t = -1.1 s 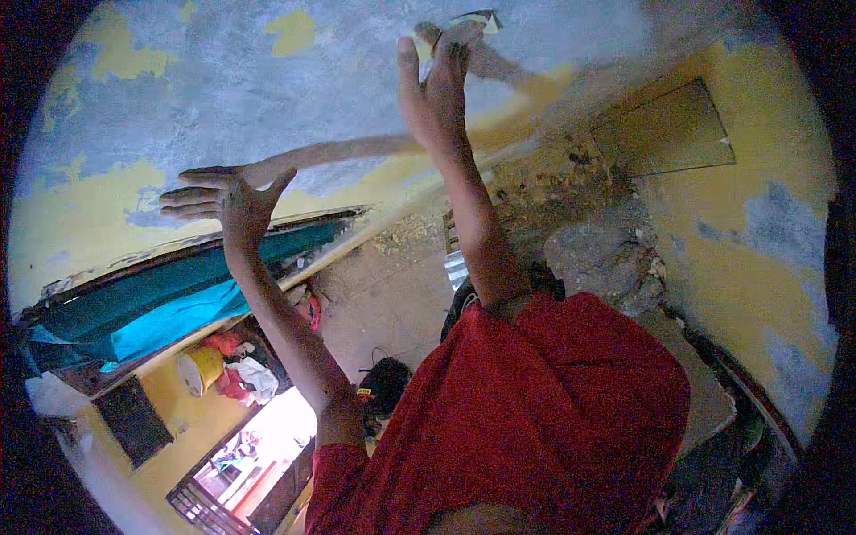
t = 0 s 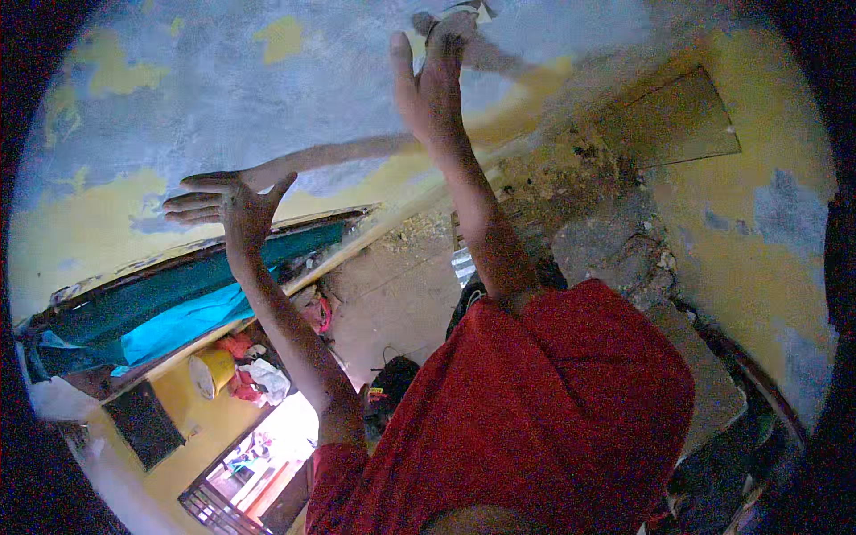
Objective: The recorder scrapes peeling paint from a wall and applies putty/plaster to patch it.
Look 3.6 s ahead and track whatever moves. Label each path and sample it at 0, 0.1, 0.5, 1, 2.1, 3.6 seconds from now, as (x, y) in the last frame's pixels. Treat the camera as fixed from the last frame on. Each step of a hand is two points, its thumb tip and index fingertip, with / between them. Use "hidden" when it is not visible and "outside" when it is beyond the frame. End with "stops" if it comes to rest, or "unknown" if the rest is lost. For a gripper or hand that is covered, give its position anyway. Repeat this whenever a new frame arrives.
folded piece of sandpaper: (457, 19) (435, 30) (437, 35) (442, 40) (322, 22) hidden
left hand: (293, 187)/(248, 184) (288, 199)/(243, 183) (291, 182)/(253, 183) (297, 167)/(201, 173) (296, 170)/(195, 181) (285, 97)/(233, 88)
right hand: (383, 49)/(447, 14) (366, 66)/(429, 27) (378, 68)/(431, 32) (398, 69)/(427, 43) (278, 124)/(295, 45) (320, 61)/(317, 1)

